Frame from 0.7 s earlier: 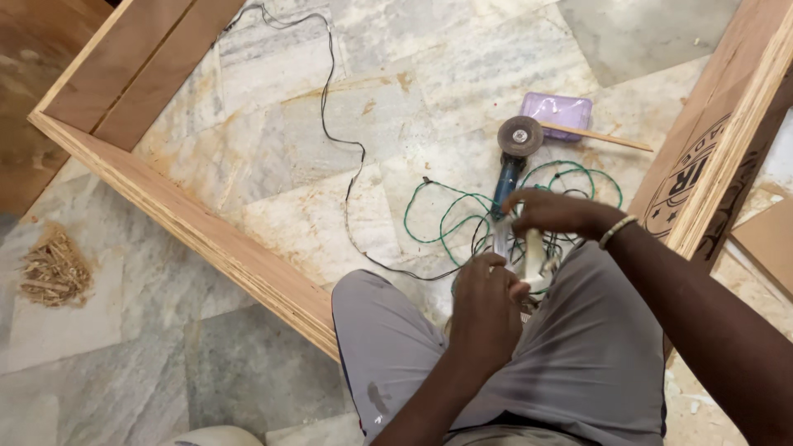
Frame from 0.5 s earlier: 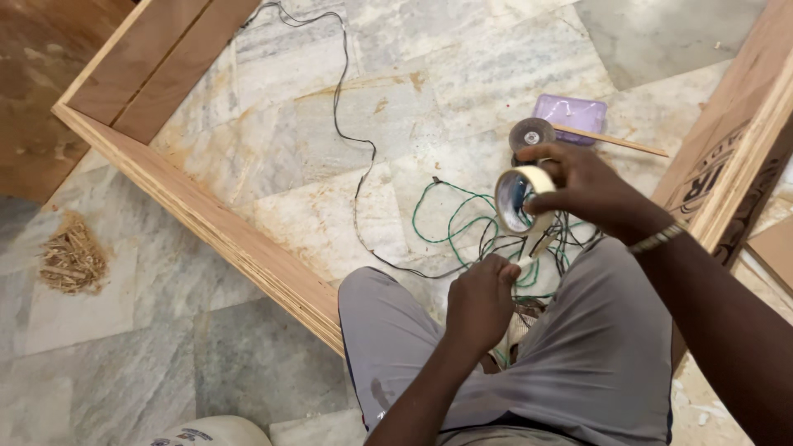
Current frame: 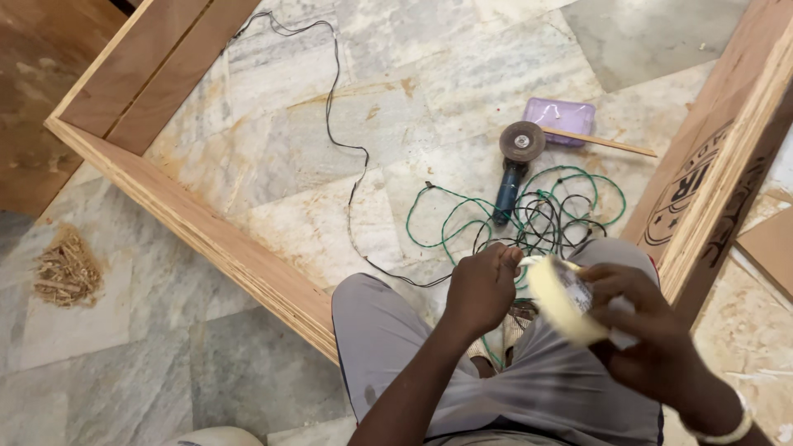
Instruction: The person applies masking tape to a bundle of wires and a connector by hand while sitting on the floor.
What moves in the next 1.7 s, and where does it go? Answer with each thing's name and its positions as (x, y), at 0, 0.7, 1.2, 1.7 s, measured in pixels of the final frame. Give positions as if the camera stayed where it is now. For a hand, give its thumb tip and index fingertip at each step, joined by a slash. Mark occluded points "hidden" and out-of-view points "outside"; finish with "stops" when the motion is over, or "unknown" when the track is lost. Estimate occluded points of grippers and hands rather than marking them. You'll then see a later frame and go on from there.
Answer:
roll of masking tape: (567, 301) (548, 263) (566, 242) (576, 248)
wire bundle with taped connector: (527, 264) (548, 301) (534, 289) (510, 275)
left hand: (519, 249)/(513, 270) (538, 311)/(532, 313) (533, 303)/(542, 264) (501, 291)/(521, 265)
right hand: (583, 337)/(581, 315) (554, 283)/(541, 246) (616, 310)/(598, 292) (590, 255)/(587, 203)

